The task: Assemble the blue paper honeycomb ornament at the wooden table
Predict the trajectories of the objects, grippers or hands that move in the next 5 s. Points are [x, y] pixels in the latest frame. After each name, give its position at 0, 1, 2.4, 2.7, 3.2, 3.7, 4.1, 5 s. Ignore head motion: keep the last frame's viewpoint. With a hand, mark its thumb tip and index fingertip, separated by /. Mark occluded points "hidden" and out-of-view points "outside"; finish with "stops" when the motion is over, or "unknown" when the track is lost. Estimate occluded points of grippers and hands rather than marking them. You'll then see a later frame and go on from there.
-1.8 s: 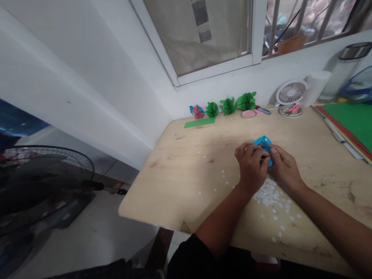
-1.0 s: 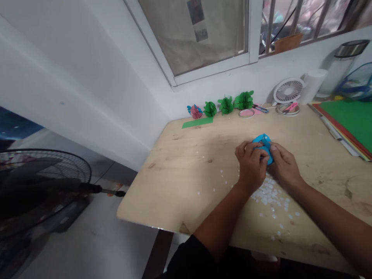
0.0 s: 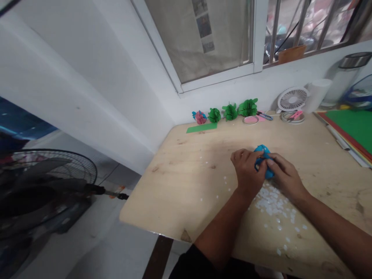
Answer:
left hand: [262, 159]/[263, 155] [260, 157]/[262, 157] [257, 157]/[257, 161] [257, 157]/[258, 161] [256, 156]/[258, 159] [257, 157]/[258, 158] [258, 158]/[259, 158] [252, 158]/[255, 158]
right hand: [265, 160]/[261, 160] [264, 160]/[262, 166] [260, 163]/[259, 170] [260, 162]/[260, 170] [262, 161]/[261, 170] [261, 161]/[261, 169] [262, 161]/[261, 170] [264, 157]/[262, 163]

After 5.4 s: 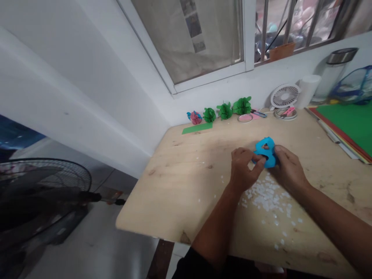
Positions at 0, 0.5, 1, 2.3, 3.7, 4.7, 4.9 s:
blue paper honeycomb ornament: [266, 153] [263, 151] [263, 152] [263, 153] [259, 157] stops
left hand: [261, 161]/[261, 164] [269, 164]/[262, 159] [267, 161]/[261, 160] [254, 157]/[259, 151] [253, 155]/[256, 156] [253, 153]/[253, 149] [253, 152]/[256, 151]
right hand: [272, 146]/[267, 154] [268, 149]/[264, 151] [265, 151]/[263, 150] [268, 152]/[263, 151] [260, 157]/[257, 158] [259, 159]/[256, 159] [259, 160]/[256, 160]

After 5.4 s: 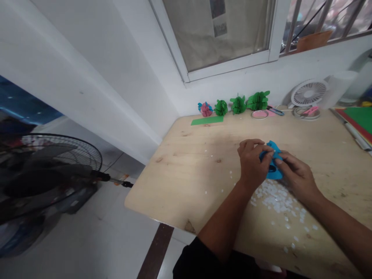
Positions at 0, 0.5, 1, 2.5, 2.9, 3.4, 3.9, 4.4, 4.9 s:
left hand: [270, 150]/[272, 151] [269, 150]/[270, 154] [268, 151]/[269, 151] [267, 151]/[269, 153] [267, 152]/[267, 154] [264, 150]/[265, 148] [264, 150]/[265, 151] stops

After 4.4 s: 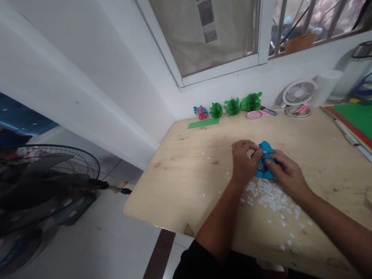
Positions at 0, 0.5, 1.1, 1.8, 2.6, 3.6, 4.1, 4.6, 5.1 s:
blue paper honeycomb ornament: [265, 160] [265, 160] [264, 160] [263, 160] [263, 160] [265, 158] [264, 159] [270, 153] [272, 151]
left hand: [259, 150]/[260, 152] [259, 149]/[258, 151] [261, 150]/[259, 151] [265, 147]/[258, 151] [256, 147]/[257, 145] [261, 149]/[260, 152] [260, 149]/[261, 149] [276, 161]/[273, 160] [272, 159]/[274, 160]
right hand: [264, 161]/[262, 161] [266, 159]/[263, 163] [265, 160]/[261, 161] [263, 161]/[261, 162] [263, 160]/[260, 162] [264, 161]/[259, 161] [263, 159]/[261, 160] [271, 151]/[269, 153] [272, 150]/[272, 151]

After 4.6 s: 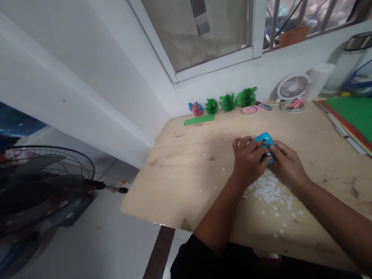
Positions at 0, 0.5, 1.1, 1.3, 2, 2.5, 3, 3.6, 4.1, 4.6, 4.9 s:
blue paper honeycomb ornament: [264, 147] [266, 145] [266, 146] [266, 146] [264, 146] [257, 151] [257, 151] [262, 156] stops
left hand: [270, 155]/[267, 154] [267, 153]/[268, 154] [265, 153]/[266, 155] [267, 154]/[265, 155] [259, 147]/[254, 139] [260, 143]/[250, 136] [261, 143]/[251, 138] [265, 146]/[258, 141] [262, 142]/[257, 142] [262, 147]/[263, 149] [260, 147]/[262, 148]
right hand: [265, 145]/[263, 148] [266, 144]/[267, 145] [265, 145]/[264, 149] [266, 145]/[266, 146] [267, 145]/[265, 144] [259, 152]/[256, 152] [261, 151]/[267, 132] [262, 149]/[263, 136] stops

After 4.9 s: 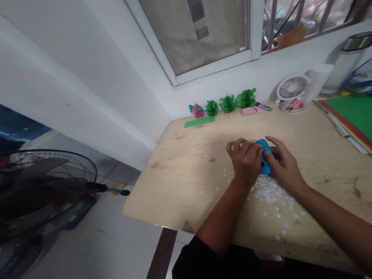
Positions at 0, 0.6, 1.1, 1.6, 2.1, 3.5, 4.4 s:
left hand: [260, 148]/[262, 149] [258, 147]/[261, 151] [258, 147]/[260, 152] [260, 147]/[260, 149] [257, 147]/[257, 152] [259, 148]/[258, 148] [266, 155]/[269, 157]
right hand: [262, 150]/[262, 138] [261, 151]/[262, 140] [261, 152]/[261, 141] [261, 150]/[262, 140] [260, 151]/[261, 141] [261, 149]/[263, 140] [268, 143]/[272, 136]

